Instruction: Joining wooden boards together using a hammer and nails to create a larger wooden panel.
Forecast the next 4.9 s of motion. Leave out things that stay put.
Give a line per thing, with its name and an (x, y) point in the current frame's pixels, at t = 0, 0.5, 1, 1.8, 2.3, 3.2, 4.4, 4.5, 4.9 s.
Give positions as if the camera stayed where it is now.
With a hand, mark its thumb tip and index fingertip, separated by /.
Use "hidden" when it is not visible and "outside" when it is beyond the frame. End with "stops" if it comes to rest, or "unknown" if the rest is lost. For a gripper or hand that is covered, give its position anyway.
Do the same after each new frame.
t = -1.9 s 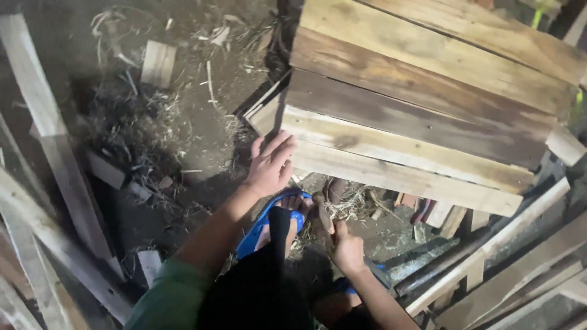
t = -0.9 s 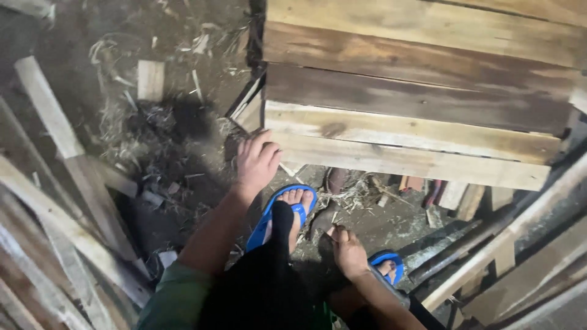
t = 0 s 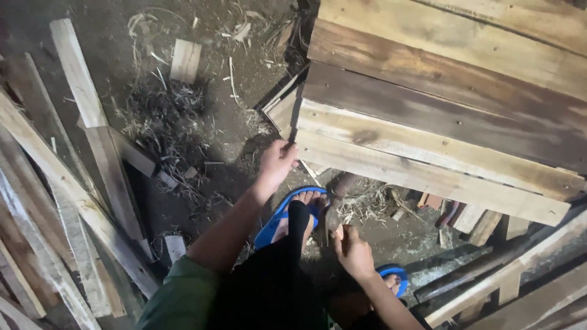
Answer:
claw hammer: (339, 235) (365, 239) (374, 240) (344, 219) (366, 195) (361, 213) (329, 158) (328, 159) (318, 152)
left hand: (296, 148)/(291, 145) (286, 147)/(291, 149) (301, 177)/(299, 163) (318, 176)/(322, 174) (316, 147)/(318, 147) (312, 133)/(311, 129) (301, 137)/(302, 141) stops
right hand: (337, 238)/(346, 228) (369, 240)/(375, 226) (375, 229)/(377, 212) (351, 205)/(359, 213) (368, 194)/(372, 184) (360, 216)/(362, 206) (335, 175)/(340, 173) (333, 173)/(340, 173) (328, 168)/(336, 173)

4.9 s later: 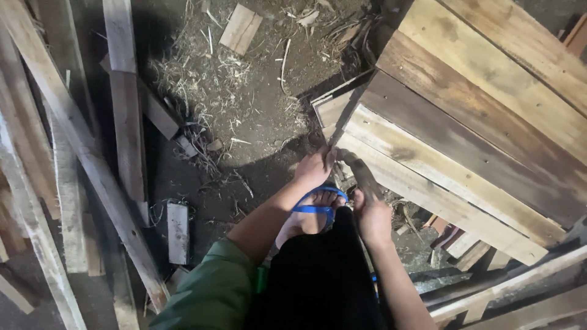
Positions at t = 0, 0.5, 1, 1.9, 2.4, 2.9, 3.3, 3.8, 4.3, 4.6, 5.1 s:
claw hammer: (363, 188) (368, 183) (367, 187) (367, 246) (388, 276) stops
pale wooden plank: (440, 199) (440, 199) (440, 199) (440, 199) (444, 202) (454, 200) (439, 200) (444, 196) (448, 203) (457, 209) (460, 211)
left hand: (333, 153)/(331, 157) (332, 156)/(330, 159) (333, 156)/(330, 158) (328, 158)/(323, 156) (322, 147)/(320, 156) (321, 141)/(320, 153) (323, 148)/(321, 157) (321, 151)/(322, 154) (327, 148)/(319, 139) (329, 149)/(323, 139) (336, 146)/(330, 139)
right hand: (357, 193)/(362, 198) (360, 186)/(366, 186) (360, 187)/(366, 191) (359, 250)/(368, 247) (527, 264)/(511, 261) (553, 255)/(549, 258) (536, 255)/(530, 257) (541, 247)/(532, 246) (540, 240)/(519, 239) (535, 246)/(513, 235) (539, 251)/(515, 240)

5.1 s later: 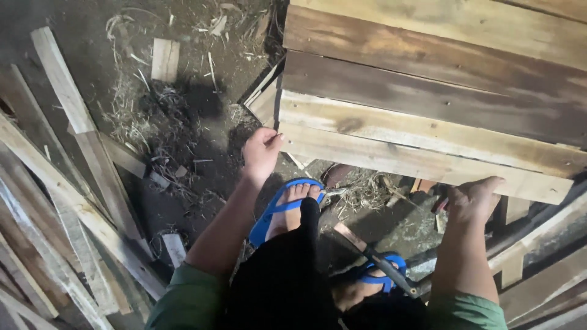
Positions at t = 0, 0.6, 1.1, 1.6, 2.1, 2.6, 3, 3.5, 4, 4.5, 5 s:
claw hammer: (367, 250) (355, 243) (343, 231) (328, 172) (335, 163) (335, 169) (343, 170) (359, 174) (362, 190) (356, 196) (356, 196)
red-handled pliers: (440, 202) (440, 202) (440, 202) (440, 202) (440, 202) (440, 202) (440, 202) (440, 202) (440, 202) (440, 202) (451, 195)
pale wooden plank: (424, 164) (415, 166) (403, 158) stops
left hand: (280, 138)/(274, 134) (284, 137)/(274, 141) (288, 135)/(278, 140) (285, 136)/(278, 143) (278, 135)/(276, 142) (280, 135)/(275, 144) (278, 134)/(273, 145) (277, 139)/(273, 140) (299, 147)/(284, 127) (300, 157)/(285, 130) (268, 162)/(253, 142)
right hand: (508, 178)/(487, 176) (342, 236)/(356, 223) (340, 236)/(342, 221) (327, 183)/(330, 187) (327, 167)/(334, 165) (329, 178)/(333, 182) (330, 176)/(338, 180) (350, 182)/(354, 183) (357, 197)/(366, 191) (410, 203)/(412, 201) (437, 202)/(451, 207)

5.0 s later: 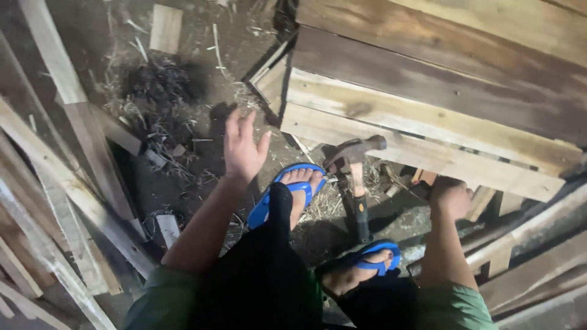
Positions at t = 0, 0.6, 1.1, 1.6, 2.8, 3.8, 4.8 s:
red-handled pliers: (449, 175) (472, 166) (245, 90) (316, 138) (308, 133) (313, 135) (313, 133)
left hand: (271, 134)/(256, 112) (263, 146)/(262, 134) (230, 87)/(259, 85) (269, 95)/(276, 99) (305, 108)/(297, 122) (303, 101)/(297, 122) (299, 99)/(291, 119)
right hand: (440, 185)/(454, 191) (471, 192)/(479, 188) (258, 120)/(267, 102) (295, 159)/(308, 141) (282, 152)/(319, 138) (294, 151)/(316, 151) (302, 152)/(324, 147)

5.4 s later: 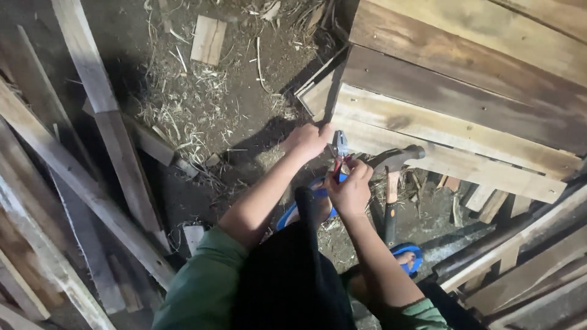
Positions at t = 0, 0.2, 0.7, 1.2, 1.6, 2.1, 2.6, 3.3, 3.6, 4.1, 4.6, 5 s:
claw hammer: (392, 188) (392, 188) (392, 188) (392, 188) (392, 188) (392, 188) (387, 174) (370, 168) (358, 168) (364, 166) (352, 167) (358, 163)
red-handled pliers: (339, 156) (341, 155) (334, 158) (340, 171) (447, 203) (430, 221) stops
left hand: (332, 123)/(318, 142) (329, 125)/(319, 144) (329, 128)/(320, 148) (329, 129)/(320, 147) (327, 130)/(317, 148) (330, 129)/(318, 142) (320, 129)/(311, 142) (317, 123)/(314, 141) (313, 129)/(311, 146) (314, 126)/(309, 144) (319, 127)/(308, 142) (313, 134)/(306, 149)
right hand: (329, 174)/(353, 161) (338, 168)/(351, 164) (341, 172)/(340, 168) (347, 179)/(342, 177) (440, 207)/(441, 208) (393, 196)/(408, 185) (380, 184)/(376, 180) (360, 173)/(361, 165) (354, 175)/(358, 163) (355, 174)/(359, 171) (350, 175)/(358, 164) (352, 176)/(361, 175)

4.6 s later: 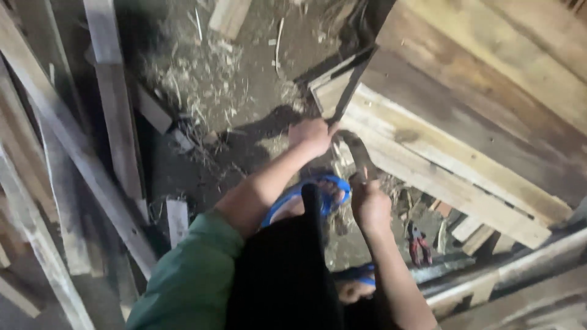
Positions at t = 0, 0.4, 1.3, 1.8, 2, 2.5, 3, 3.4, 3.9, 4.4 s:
claw hammer: (361, 172) (369, 169) (378, 179) (357, 167) (365, 170) (370, 165) (364, 230) (355, 243) (386, 277) (386, 277)
panel of joined wooden boards: (488, 110) (488, 110) (488, 110) (488, 110) (488, 110) (488, 110) (488, 110) (488, 110) (536, 102) (497, 104)
pale wooden plank: (442, 182) (442, 182) (442, 182) (442, 182) (442, 182) (442, 182) (442, 182) (442, 182) (485, 205) (441, 196)
left hand: (338, 123)/(322, 135) (331, 128)/(319, 141) (333, 119)/(319, 134) (334, 117)/(319, 132) (328, 115)/(317, 133) (325, 114)/(317, 127) (327, 120)/(317, 129) (323, 122)/(314, 116) (321, 113)/(313, 113) (321, 111)/(319, 110)
right hand: (356, 179)/(366, 170) (357, 180)/(367, 181) (364, 180)/(363, 184) (352, 181)/(356, 173) (356, 178)/(363, 184) (358, 174)/(361, 167) (362, 238)/(371, 225) (349, 245)/(358, 236) (569, 256)/(569, 258) outside

